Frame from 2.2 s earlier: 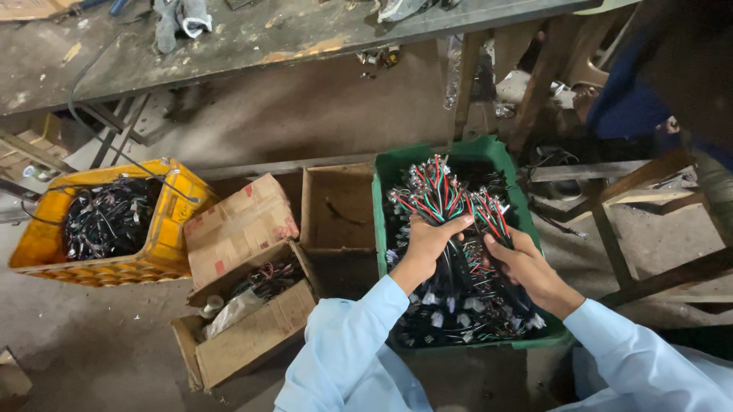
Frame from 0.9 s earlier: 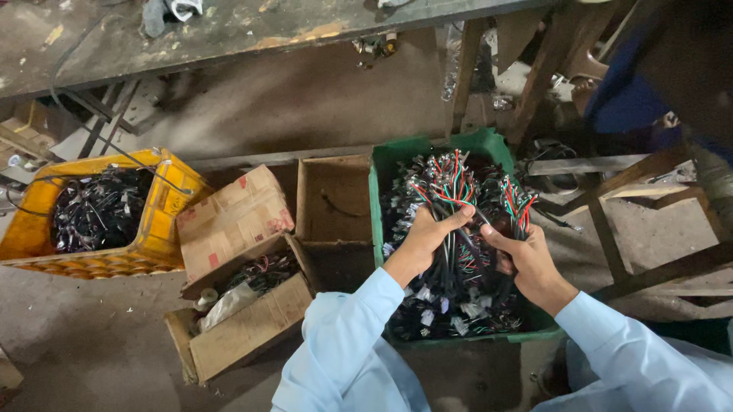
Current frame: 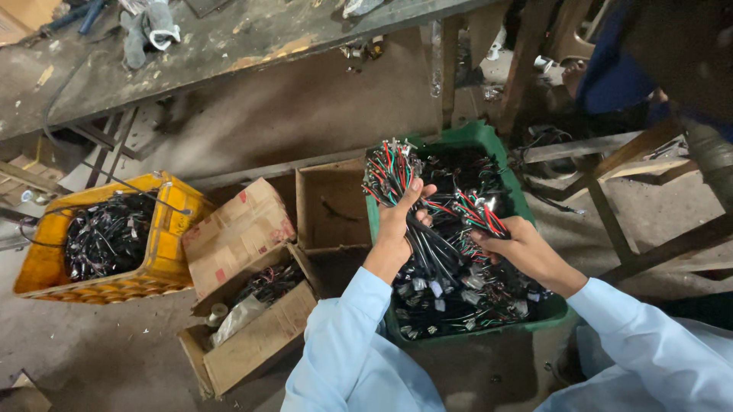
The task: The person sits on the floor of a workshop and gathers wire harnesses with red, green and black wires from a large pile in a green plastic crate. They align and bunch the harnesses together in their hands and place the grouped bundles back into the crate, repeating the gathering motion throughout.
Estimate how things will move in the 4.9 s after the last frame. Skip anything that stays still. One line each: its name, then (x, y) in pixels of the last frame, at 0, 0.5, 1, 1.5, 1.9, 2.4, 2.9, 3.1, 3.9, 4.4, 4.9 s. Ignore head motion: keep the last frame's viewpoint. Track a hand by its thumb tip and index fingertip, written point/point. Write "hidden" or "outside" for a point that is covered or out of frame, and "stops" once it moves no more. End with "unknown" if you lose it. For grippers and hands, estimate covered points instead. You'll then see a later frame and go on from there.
bundle of red, green and black wire harnesses: (407, 208) (433, 242) (437, 257) (456, 270) (450, 268) (423, 271) (430, 277) (430, 279) (448, 282) (448, 293) (450, 277)
bundle of red, green and black wire harnesses: (495, 232) (497, 259) (505, 277) (506, 280) (508, 279) (519, 275) (520, 276) (517, 287) (523, 300) (523, 308) (523, 287)
left hand: (419, 186)/(416, 186) (456, 241)/(450, 235) (447, 252)/(448, 254) (473, 257)/(469, 251) (476, 267)/(467, 258) (444, 252)/(432, 250) (452, 274)/(450, 261) (447, 274)/(452, 265) (466, 275)/(460, 269) (473, 292)/(467, 279) (466, 268)/(465, 266)
right hand: (473, 238)/(481, 252) (479, 262)/(486, 277) (475, 281)/(484, 283) (477, 285)/(480, 283) (481, 285)/(483, 283) (498, 271)/(495, 283) (498, 284)/(502, 281) (499, 296)/(497, 283) (505, 297)/(513, 313) (499, 320)/(497, 308) (492, 284)/(501, 290)

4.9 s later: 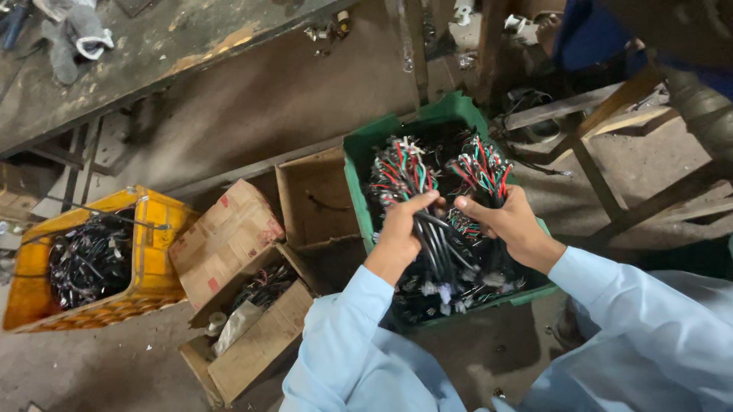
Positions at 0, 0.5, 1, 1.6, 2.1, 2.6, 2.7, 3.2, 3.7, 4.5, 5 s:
bundle of red, green and black wire harnesses: (417, 206) (433, 212) (382, 203) (389, 205) (413, 211) (438, 218) (435, 215) (444, 209) (483, 183) (465, 194) (485, 196)
bundle of red, green and black wire harnesses: (493, 200) (493, 211) (457, 203) (536, 196) (691, 133) (534, 228) (530, 225) (550, 202) (537, 197) (586, 176) (582, 189)
left hand: (433, 193)/(432, 192) (445, 191)/(447, 193) (413, 209)/(412, 192) (420, 198)/(412, 197) (430, 194)/(422, 183) (463, 219)/(464, 197) (466, 213)/(456, 192) (468, 213)/(452, 190) (499, 164)/(498, 165) (490, 167)/(485, 173) (528, 194)/(510, 182)
right hand: (459, 202)/(469, 208) (466, 216)/(465, 214) (440, 230)/(435, 214) (514, 201)/(514, 198) (652, 120)/(649, 123) (511, 232)/(503, 239) (507, 231)/(501, 239) (530, 228)/(523, 232) (518, 211)/(522, 195) (561, 191)/(560, 180) (559, 199)/(549, 206)

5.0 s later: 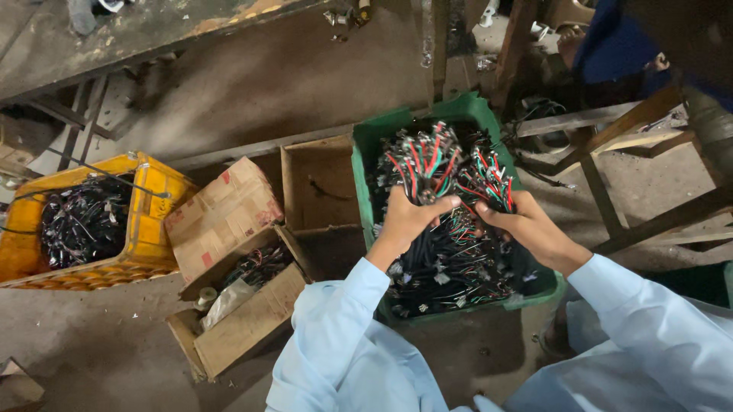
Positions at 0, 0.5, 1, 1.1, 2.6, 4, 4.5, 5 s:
bundle of red, green and black wire harnesses: (421, 197) (417, 201) (429, 206) (433, 208) (420, 212) (387, 175) (378, 191) (384, 183)
bundle of red, green and black wire harnesses: (499, 204) (515, 203) (503, 209) (497, 212) (491, 227) (467, 195) (470, 202) (478, 174)
left hand: (455, 201)/(444, 189) (439, 200)/(436, 189) (432, 205)/(440, 193) (436, 211)/(440, 195) (452, 213)/(443, 197) (425, 175)/(416, 157) (414, 186)/(409, 170) (402, 194)/(404, 177)
right hand: (480, 209)/(473, 214) (486, 204)/(500, 213) (467, 217)/(478, 210) (457, 231)/(467, 221) (463, 232)/(463, 230) (437, 196)/(447, 210) (432, 217)/(439, 207) (445, 191)/(438, 184)

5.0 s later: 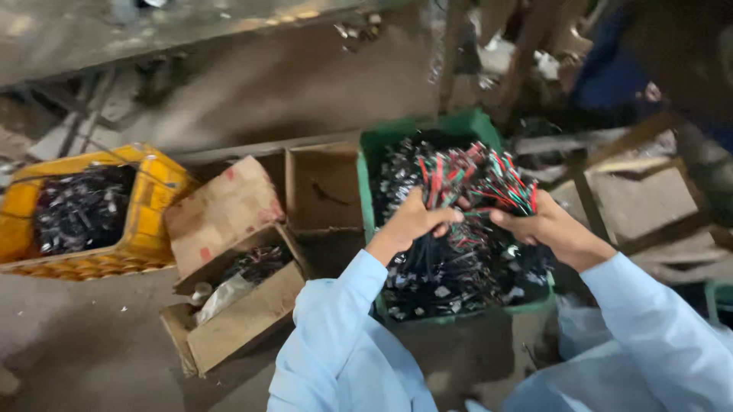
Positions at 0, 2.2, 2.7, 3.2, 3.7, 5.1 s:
bundle of red, green and black wire harnesses: (441, 206) (394, 180) (389, 204) (396, 199) (410, 209) (416, 207)
bundle of red, green and black wire harnesses: (521, 209) hidden (497, 215) (496, 221) (489, 228) (516, 203)
left hand: (456, 217)/(457, 203) (419, 175)/(412, 193) (418, 200)/(417, 196) (426, 194)/(427, 182) (435, 208)/(435, 192) (436, 206)/(440, 195)
right hand: (494, 220)/(487, 213) (459, 216)/(459, 204) (466, 219)/(469, 217) (473, 221)/(470, 221) (472, 215)/(469, 221) (495, 192)/(498, 202)

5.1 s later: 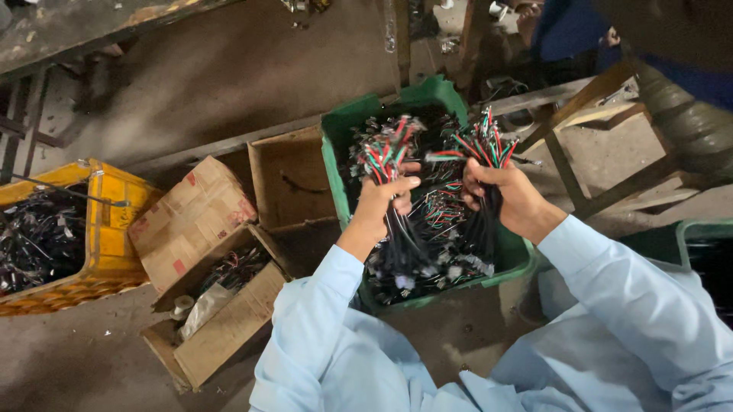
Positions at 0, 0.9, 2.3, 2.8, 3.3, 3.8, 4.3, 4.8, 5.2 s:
bundle of red, green and black wire harnesses: (392, 189) (395, 184) (426, 194) (415, 187) (404, 182) (410, 184) (418, 188) (393, 182) (399, 179)
bundle of red, green and black wire harnesses: (491, 174) (469, 185) (479, 183) (482, 177) (463, 191) (475, 189) (476, 187) (486, 175) (486, 171)
left hand: (412, 186)/(415, 174) (418, 166)/(413, 158) (440, 178)/(449, 180) (425, 171)/(428, 175) (421, 167)/(418, 171) (413, 166)/(423, 167) (434, 171)/(433, 168) (403, 162)/(405, 171) (411, 160)/(414, 169)
right hand: (470, 164)/(474, 175) (443, 178)/(448, 187) (446, 190)/(456, 180) (449, 181)/(457, 174) (437, 190)/(430, 185) (441, 183)/(448, 182) (441, 190)/(444, 178) (476, 172)/(474, 179) (484, 183)/(481, 184)

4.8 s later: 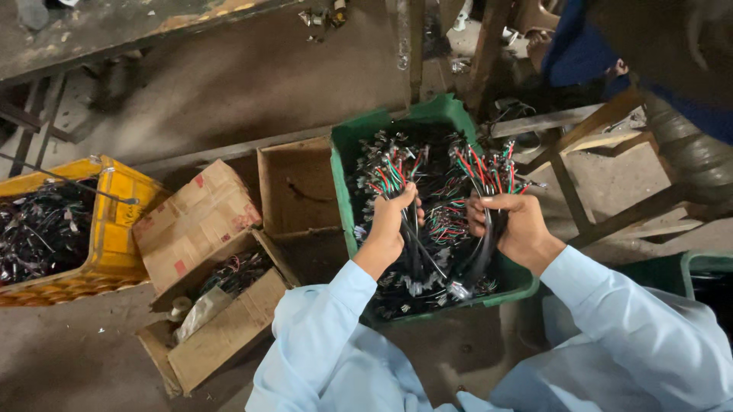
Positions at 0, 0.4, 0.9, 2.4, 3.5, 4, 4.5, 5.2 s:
bundle of red, green and black wire harnesses: (403, 204) (409, 201) (408, 202) (440, 231) (448, 220) (454, 217) (445, 182) (447, 165)
bundle of red, green and black wire harnesses: (496, 204) (497, 200) (470, 195) (523, 180) (509, 172) (549, 136) (561, 142) (515, 178)
left hand: (413, 184)/(415, 193) (422, 183)/(424, 192) (421, 211)/(431, 191) (450, 206)/(458, 210) (466, 202)/(487, 210) (458, 180)/(468, 184) (451, 173)/(458, 166) (466, 152)/(466, 158)
right hand: (486, 200)/(483, 206) (494, 212)/(491, 213) (432, 218)/(435, 202) (493, 164)/(512, 161) (475, 178)/(487, 177) (514, 140)/(526, 137) (518, 153)/(532, 157) (482, 192)/(489, 188)

